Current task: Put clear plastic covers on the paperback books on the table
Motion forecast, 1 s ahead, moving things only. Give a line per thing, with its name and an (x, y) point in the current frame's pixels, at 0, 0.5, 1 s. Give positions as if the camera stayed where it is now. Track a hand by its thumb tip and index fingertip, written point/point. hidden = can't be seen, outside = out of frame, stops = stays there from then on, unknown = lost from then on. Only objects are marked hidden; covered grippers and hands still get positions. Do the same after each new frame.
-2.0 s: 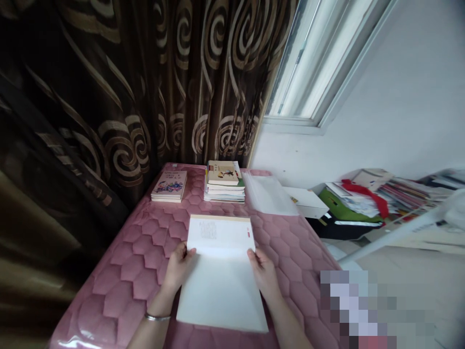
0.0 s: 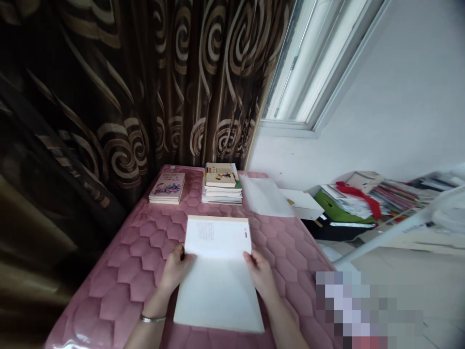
left hand: (193, 253)/(192, 250) (189, 250)/(187, 239) (209, 260)/(215, 245)
right hand: (244, 252)/(245, 262) (242, 248)/(240, 246) (241, 248)/(236, 242)

